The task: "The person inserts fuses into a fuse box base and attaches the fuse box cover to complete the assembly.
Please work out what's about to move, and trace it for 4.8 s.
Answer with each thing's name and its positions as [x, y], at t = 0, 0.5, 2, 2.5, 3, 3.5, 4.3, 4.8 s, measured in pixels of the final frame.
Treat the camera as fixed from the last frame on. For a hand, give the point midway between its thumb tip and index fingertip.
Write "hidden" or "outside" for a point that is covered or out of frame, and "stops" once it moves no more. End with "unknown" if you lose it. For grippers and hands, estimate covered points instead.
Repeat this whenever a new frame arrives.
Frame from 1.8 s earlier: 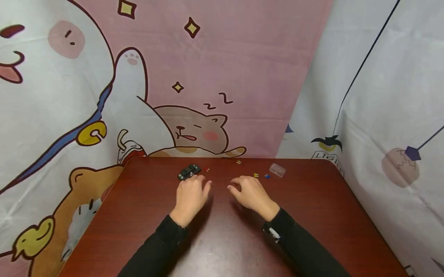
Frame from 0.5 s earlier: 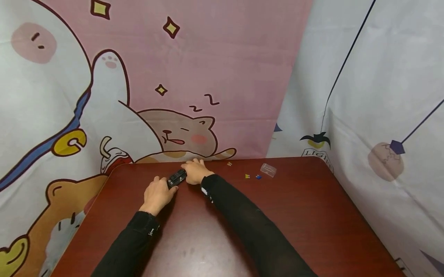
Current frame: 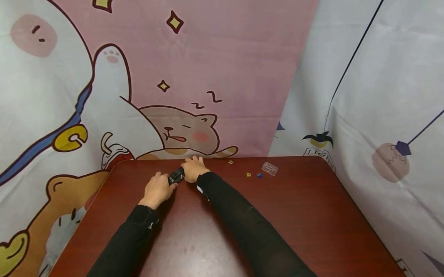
black fuse box base: [176, 176] [180, 178] [225, 200] stops
left hand: [170, 184] [170, 184] [215, 205] stops
right hand: [181, 174] [185, 177] [232, 204] [233, 204] [234, 203] [234, 203] [239, 195] [259, 177]

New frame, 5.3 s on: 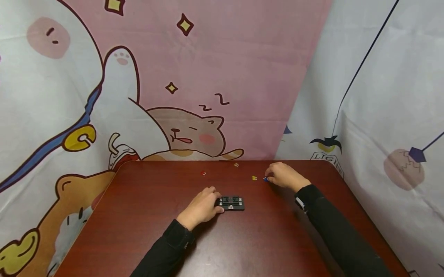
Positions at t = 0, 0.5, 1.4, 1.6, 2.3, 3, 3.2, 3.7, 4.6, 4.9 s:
blue blade fuse: [265, 178] [265, 178] [265, 177] [263, 175] [242, 187] [235, 195] [236, 195] [235, 195] hidden hidden
right hand: [267, 180] [266, 181] [264, 178] [264, 177] [242, 189] [234, 197] stops

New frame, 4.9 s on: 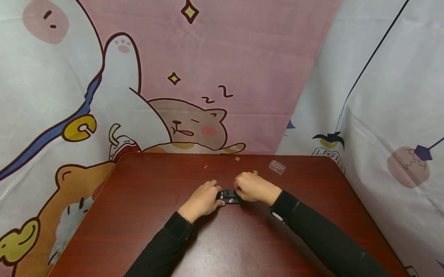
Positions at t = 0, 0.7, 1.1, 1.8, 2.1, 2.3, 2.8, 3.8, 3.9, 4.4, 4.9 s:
right hand: [237, 194] [240, 191] [248, 181] [256, 173] [255, 174] [256, 175] [254, 176] [257, 175] [257, 175] [260, 172] [251, 176]

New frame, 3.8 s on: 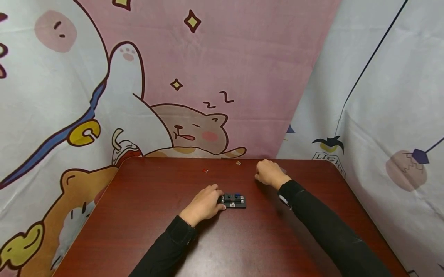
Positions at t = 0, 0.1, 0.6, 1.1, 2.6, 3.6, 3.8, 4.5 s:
right hand: [257, 179] [258, 178] [261, 175] [252, 179] [238, 198] stops

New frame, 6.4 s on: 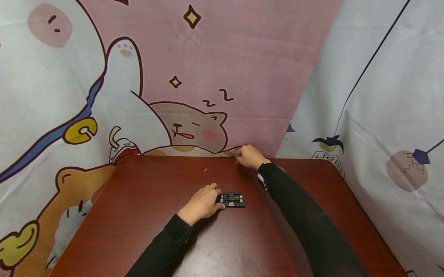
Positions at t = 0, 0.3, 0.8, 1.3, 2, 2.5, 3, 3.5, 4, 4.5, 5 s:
orange blade fuse: [237, 162] [237, 162] [237, 162] [237, 162] [238, 163] [238, 163] [238, 162] [235, 167] [231, 185] [228, 191] [227, 192]
right hand: [235, 159] [236, 160] [235, 160] [235, 161] [237, 163] [238, 164] [237, 162] [233, 169] [230, 184] [227, 194] [226, 195]

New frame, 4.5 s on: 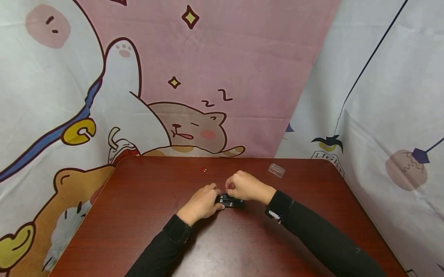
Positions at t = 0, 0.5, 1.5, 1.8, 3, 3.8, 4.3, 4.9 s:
right hand: [226, 194] [226, 195] [225, 196] [225, 196] [231, 189] [236, 202] stops

